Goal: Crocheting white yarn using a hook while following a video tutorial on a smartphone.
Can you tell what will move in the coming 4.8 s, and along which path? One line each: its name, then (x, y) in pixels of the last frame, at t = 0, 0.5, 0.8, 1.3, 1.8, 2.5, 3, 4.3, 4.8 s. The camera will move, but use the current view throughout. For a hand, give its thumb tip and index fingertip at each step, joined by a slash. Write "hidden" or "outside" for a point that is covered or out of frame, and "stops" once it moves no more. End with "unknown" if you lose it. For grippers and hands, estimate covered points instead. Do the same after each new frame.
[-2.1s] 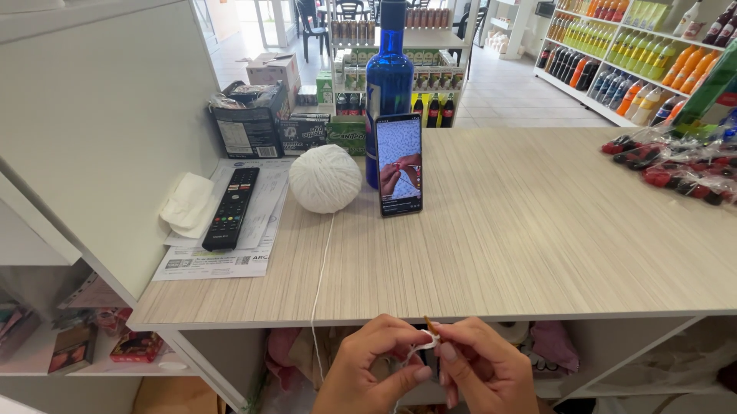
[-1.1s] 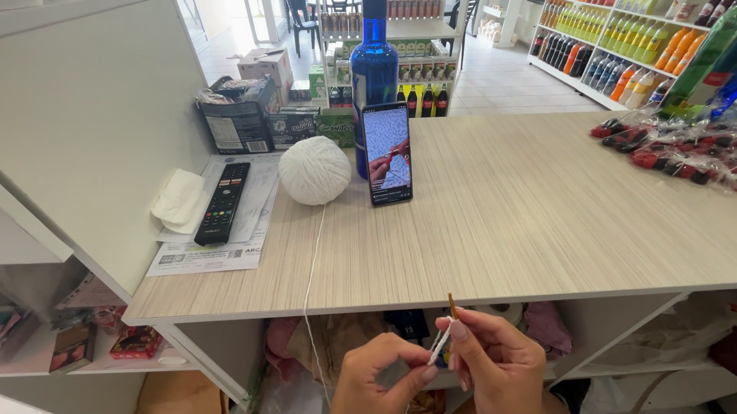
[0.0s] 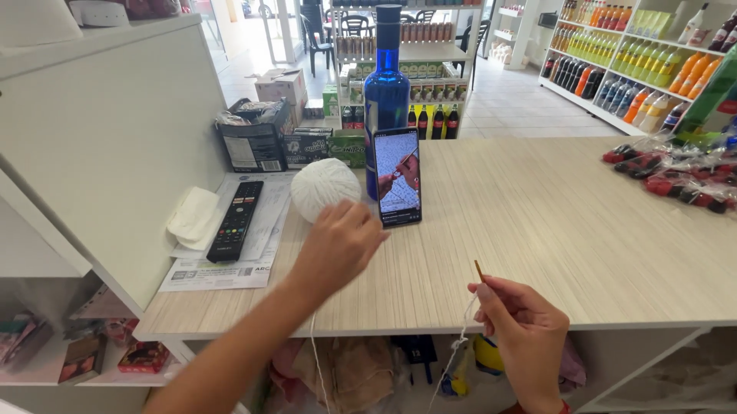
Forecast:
gold crochet hook: (481, 276) (482, 273) (483, 273) (484, 274) (485, 273) (479, 311) (460, 364) (433, 401) (432, 394)
white yarn crochet chain: (462, 336) (466, 327) (467, 322) (469, 322) (468, 323) (462, 345) (437, 379) (428, 398) (427, 387)
left hand: (388, 237)/(373, 234) (391, 224)/(379, 220) (401, 234)/(389, 205) (405, 231)/(391, 202) (403, 231)/(391, 207) (462, 365)/(443, 348) (424, 381)/(417, 376) (406, 395)/(400, 391) (409, 391)/(404, 396)
right hand: (481, 288)/(478, 279) (482, 284)/(483, 273) (484, 282)/(485, 275) (485, 283)/(486, 275) (486, 284)/(486, 275) (477, 327)/(477, 318) (460, 375)/(465, 364) (446, 413)/(442, 397) (465, 408)/(447, 396)

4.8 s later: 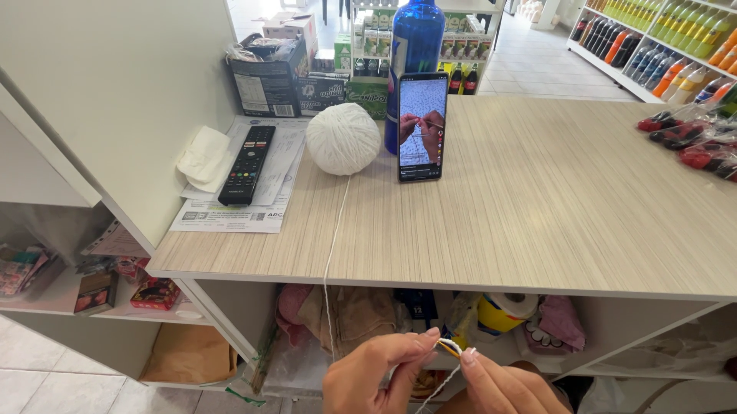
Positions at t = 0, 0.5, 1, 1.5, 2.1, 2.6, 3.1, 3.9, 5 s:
gold crochet hook: (453, 351) (450, 358) (452, 363) (450, 363) (447, 358) (420, 338) (421, 347) (424, 347) (496, 241)
white yarn crochet chain: (450, 344) (448, 347) (449, 353) (449, 353) (443, 355) (413, 330) (416, 346) (420, 344) (484, 243)
left hand: (433, 346)/(428, 351) (437, 348)/(417, 353) (422, 364)/(425, 375) (433, 353)/(416, 363) (427, 349)/(427, 349) (400, 324)/(400, 327) (406, 334)/(398, 338) (411, 342)/(404, 342) (425, 201)/(417, 162)
right hand: (485, 366)/(468, 353) (467, 371)/(467, 365) (476, 372)/(468, 366) (466, 368)/(467, 356) (464, 355)/(437, 335) (431, 336)/(415, 328) (427, 343)/(411, 324) (427, 342)/(416, 327) (496, 252)/(490, 227)

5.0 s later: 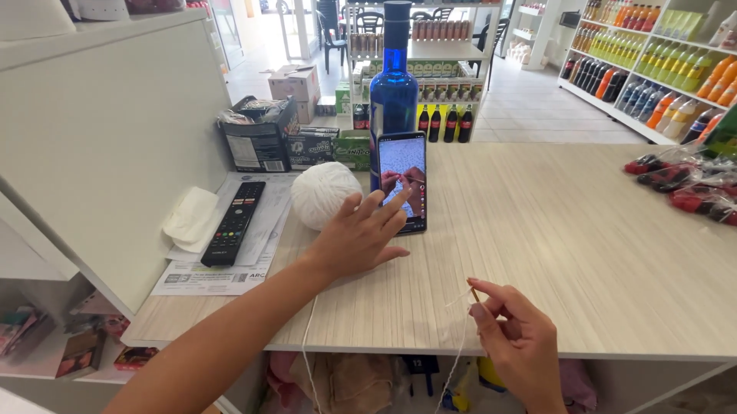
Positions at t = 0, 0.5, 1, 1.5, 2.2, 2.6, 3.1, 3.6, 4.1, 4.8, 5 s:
gold crochet hook: (476, 297) (471, 301) (473, 301) (471, 301) (469, 301) (470, 302) (469, 301) (468, 302) (468, 301) (462, 320) (454, 368)
white yarn crochet chain: (463, 299) (459, 302) (459, 303) (458, 304) (456, 303) (456, 303) (455, 304) (455, 303) (455, 304) (453, 326) (445, 376)
left hand: (406, 253)/(396, 215) (406, 246)/(392, 212) (409, 249)/(394, 220) (408, 249)/(393, 220) (409, 249)/(395, 221) (410, 249)/(394, 222) (410, 249)/(393, 223) (409, 250)/(393, 217) (409, 250)/(393, 220) (426, 285)/(428, 286) (443, 363)/(452, 360)
right hand: (475, 309)/(469, 282) (473, 314)/(463, 288) (473, 315)/(466, 290) (472, 315)/(465, 290) (471, 315)/(462, 289) (469, 315)/(462, 290) (469, 316)/(461, 290) (467, 316)/(460, 290) (469, 316)/(461, 290) (462, 334)/(450, 307) (459, 378)/(442, 350)

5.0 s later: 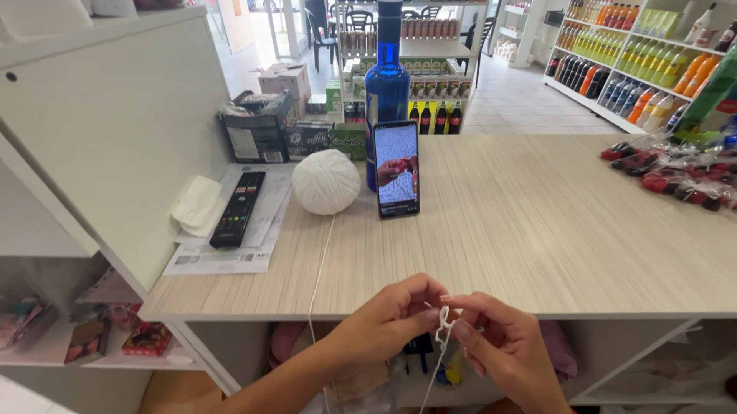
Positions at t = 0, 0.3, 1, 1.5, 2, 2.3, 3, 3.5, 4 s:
gold crochet hook: (451, 319) (446, 352) (437, 391) (432, 383) (421, 383) (423, 378) (427, 368) (433, 362) (430, 362)
white yarn crochet chain: (443, 325) (437, 363) (431, 396) (425, 385) (420, 390) (421, 385) (424, 373) (430, 369) (427, 365)
left hand: (441, 314)/(449, 311) (442, 360)/(449, 365) (425, 369)/(415, 363) (426, 360)/(417, 358) (410, 377)/(410, 371) (414, 367)/(410, 370) (416, 358)/(415, 361) (416, 367)/(427, 360) (426, 366)/(425, 360)
right hand: (456, 326)/(441, 305) (453, 369)/(435, 337) (444, 404)/(427, 380) (437, 394)/(426, 379) (436, 402)/(422, 381) (437, 395)/(423, 378) (436, 380)/(424, 364) (440, 373)/(432, 357) (438, 373)/(433, 363)

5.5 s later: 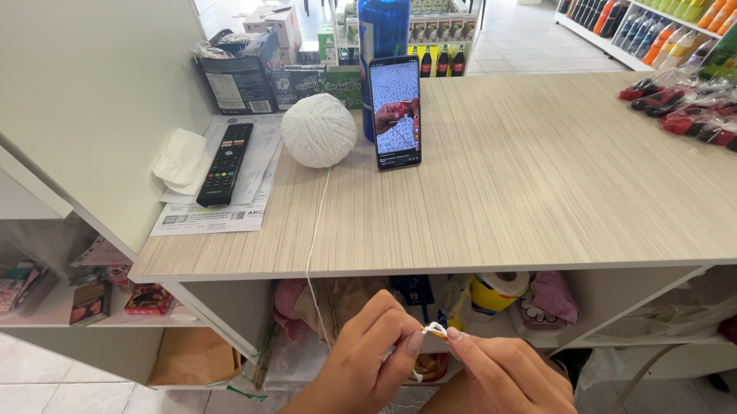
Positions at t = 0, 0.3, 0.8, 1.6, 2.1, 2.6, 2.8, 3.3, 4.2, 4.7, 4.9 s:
left hand: (417, 336)/(415, 343) (414, 333)/(411, 350) (417, 335)/(411, 346) (432, 344)/(414, 351) (438, 367)/(429, 349) (441, 346)/(432, 317) (443, 343)/(438, 315) (419, 324)/(435, 320) (436, 320)/(429, 324) (435, 330)/(427, 327) (430, 332)/(429, 328)
right hand: (457, 357)/(449, 334) (469, 376)/(447, 336) (476, 352)/(449, 335) (454, 337)/(447, 336) (471, 337)/(454, 334) (463, 334)/(454, 336) (461, 336)/(453, 336) (464, 337)/(449, 337) (459, 338)/(452, 334) stops

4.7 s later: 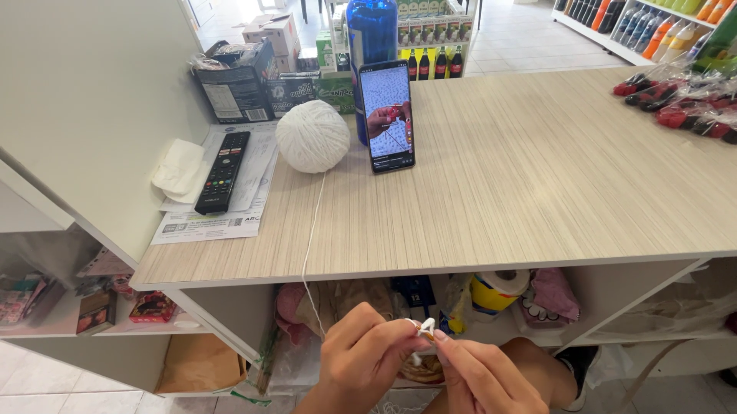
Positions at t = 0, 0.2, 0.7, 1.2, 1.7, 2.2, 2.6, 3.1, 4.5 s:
gold crochet hook: (428, 335) (429, 337) (432, 336) (432, 331) (429, 330) (432, 328) (426, 333) (413, 344) (412, 348)
white yarn crochet chain: (426, 327) (429, 327) (431, 327) (426, 324) (422, 323) (424, 322) (418, 326) (408, 345) (404, 347)
left hand: (422, 332)/(414, 328) (416, 334)/(417, 330) (414, 334)/(415, 330) (411, 331)/(408, 324) (409, 329)/(405, 328) (404, 330)/(405, 327) (409, 332)/(405, 326) (410, 338)/(413, 334) (396, 342)/(399, 340)
right hand: (441, 342)/(436, 335) (444, 342)/(437, 340) (446, 338)/(445, 337) (458, 318)/(443, 331) (470, 326)/(440, 328) (474, 328)/(447, 326) (445, 340)/(438, 336) (423, 355)/(419, 350) (426, 344)/(419, 348)

